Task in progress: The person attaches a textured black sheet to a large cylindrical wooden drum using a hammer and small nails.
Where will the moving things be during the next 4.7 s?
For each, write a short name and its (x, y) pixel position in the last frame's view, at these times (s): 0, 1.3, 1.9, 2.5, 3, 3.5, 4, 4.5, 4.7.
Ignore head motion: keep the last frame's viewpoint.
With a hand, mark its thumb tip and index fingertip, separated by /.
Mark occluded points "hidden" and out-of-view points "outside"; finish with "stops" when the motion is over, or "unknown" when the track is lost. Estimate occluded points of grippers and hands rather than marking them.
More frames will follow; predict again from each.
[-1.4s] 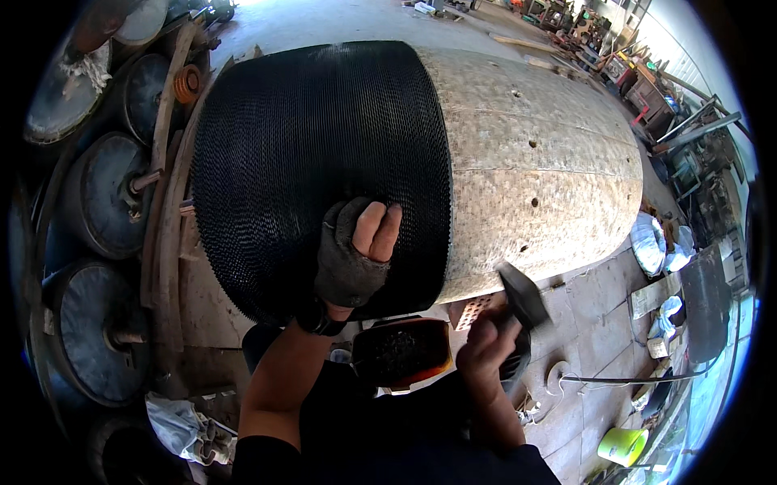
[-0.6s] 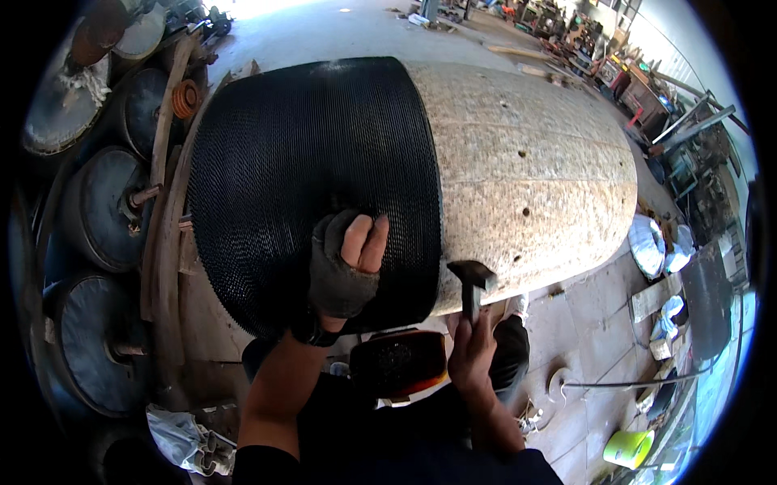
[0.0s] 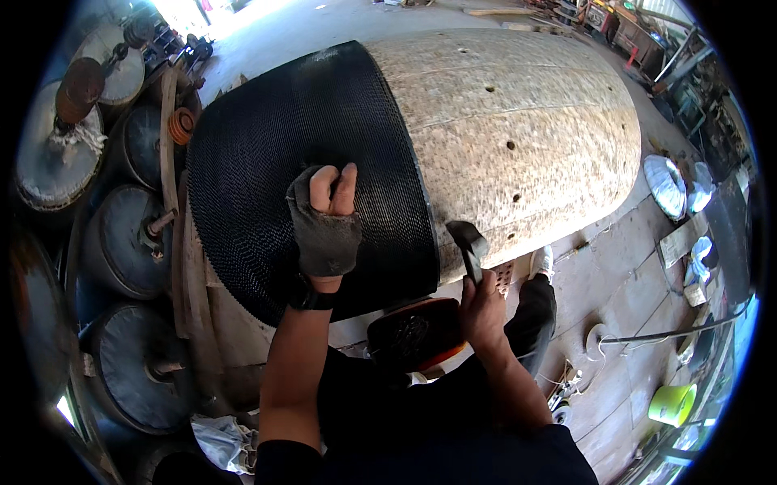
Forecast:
hammer: (469, 249) (469, 270) (468, 269) (473, 264) (541, 294) (474, 266) (506, 287) (472, 274) (497, 302)
large wooden drum with black textured covering: (410, 166) (411, 174) (411, 174) (411, 174) (411, 174) (411, 174) (412, 172) (416, 174) (417, 181)
left hand: (344, 194)/(352, 168) (438, 257)/(439, 216) (447, 335)/(447, 308) (447, 362)/(445, 340) (446, 358)/(448, 336) (400, 279)/(405, 257) (375, 244)/(387, 228) (377, 240)/(386, 229) (370, 240)/(383, 225)
right hand: (467, 289)/(476, 280) (470, 307)/(478, 295) (474, 307)/(482, 298) (482, 306)/(486, 294) (498, 314)/(496, 308) (475, 305)/(479, 299) (481, 311)/(484, 306) (471, 308)/(482, 294) (475, 308)/(486, 296)

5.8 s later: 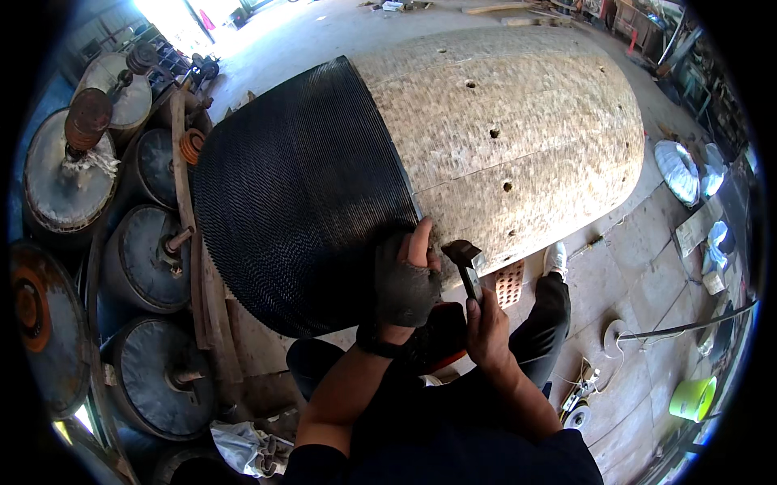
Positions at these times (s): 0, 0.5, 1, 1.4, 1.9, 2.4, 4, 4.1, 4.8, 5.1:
hammer: (465, 264) (460, 263) (485, 270) (465, 260) (509, 281) (515, 290) (480, 263) (465, 253) (476, 283) (475, 284)
large wooden drum with black textured covering: (416, 170) (416, 170) (416, 170) (416, 170) (416, 170) (416, 170) (416, 172) (414, 172) (424, 187) (424, 187)
left hand: (427, 257)/(428, 221) (432, 250)/(424, 209) (442, 317)/(439, 288) (452, 360)/(449, 346) (455, 366)/(450, 340) (432, 320)/(430, 306) (366, 220)/(372, 205) (365, 218)/(371, 203) (414, 263)/(420, 252) (438, 284)/(445, 267)
right hand: (469, 304)/(477, 289) (467, 302)/(475, 290) (472, 303)/(477, 296) (473, 304)/(474, 299) (491, 314)/(483, 314) (479, 303)/(479, 306) (473, 295)/(480, 279) (473, 295)/(479, 281) (478, 315)/(482, 313) (477, 317)/(482, 315)

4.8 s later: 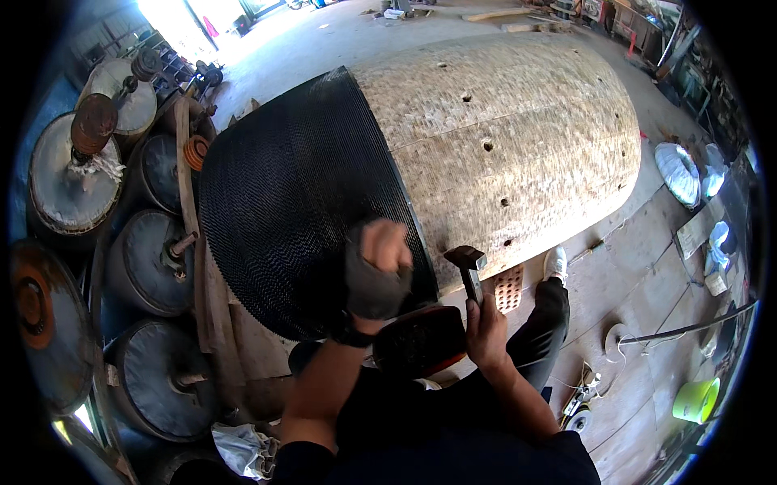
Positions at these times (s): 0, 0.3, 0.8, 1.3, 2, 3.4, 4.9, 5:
hammer: (467, 269) (466, 270) (462, 270) (470, 274) (462, 262) (465, 260) (474, 291) (472, 290)
large wooden drum with black textured covering: (418, 176) (418, 176) (418, 176) (418, 176) (418, 176) (413, 179) (423, 197) (423, 197)
left hand: (395, 238)/(400, 224) (424, 265)/(429, 244) (424, 266)/(425, 232) (431, 259)/(421, 222) (452, 364)/(454, 351) (389, 253)/(387, 246) (407, 266)/(416, 247) (432, 287)/(439, 268)
right hand: (469, 303)/(475, 302) (469, 306)/(475, 304) (468, 304)/(472, 300) (467, 308)/(474, 298) (473, 304)/(474, 299) (475, 301)/(479, 294) (475, 326)/(480, 320) (474, 325)/(479, 320)

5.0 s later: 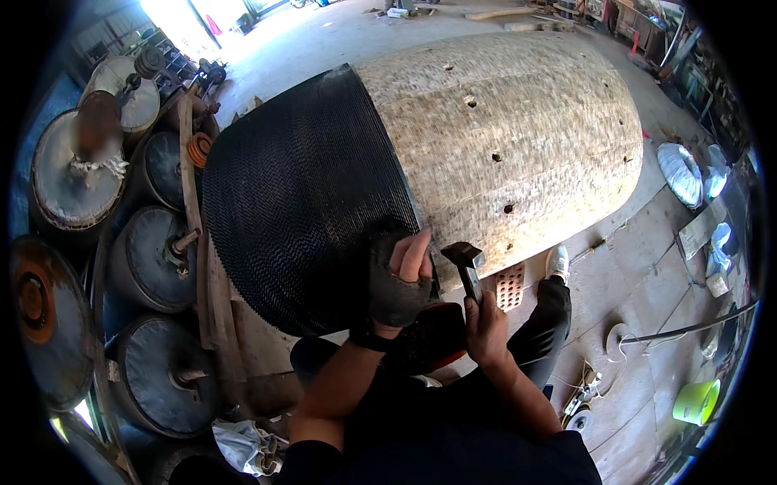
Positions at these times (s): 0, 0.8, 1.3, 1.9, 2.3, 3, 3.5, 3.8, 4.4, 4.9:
hammer: (465, 264) (472, 259) (459, 254) (528, 281) (470, 254) (468, 259) (506, 280) (495, 274) (486, 255) (478, 281)
large wooden drum with black textured covering: (420, 172) (420, 172) (420, 172) (420, 172) (420, 172) (420, 172) (415, 178) (413, 177) (411, 179) (426, 193)
left hand: (419, 253)/(425, 228) (432, 246)/(416, 204) (449, 352)/(453, 331) (456, 355)/(462, 340) (456, 352)/(457, 335) (454, 341)/(449, 318) (377, 237)/(378, 228) (379, 234)/(381, 222) (375, 227)/(378, 213) (363, 221)/(369, 206)
right hand: (468, 302)/(473, 297) (469, 297)/(477, 286) (468, 293)/(473, 286) (493, 300)/(486, 298) (477, 295)/(482, 296) (474, 296)/(480, 297) (484, 306)/(488, 295) (478, 303)/(484, 294) (475, 296)/(482, 285) (477, 321)/(486, 313)

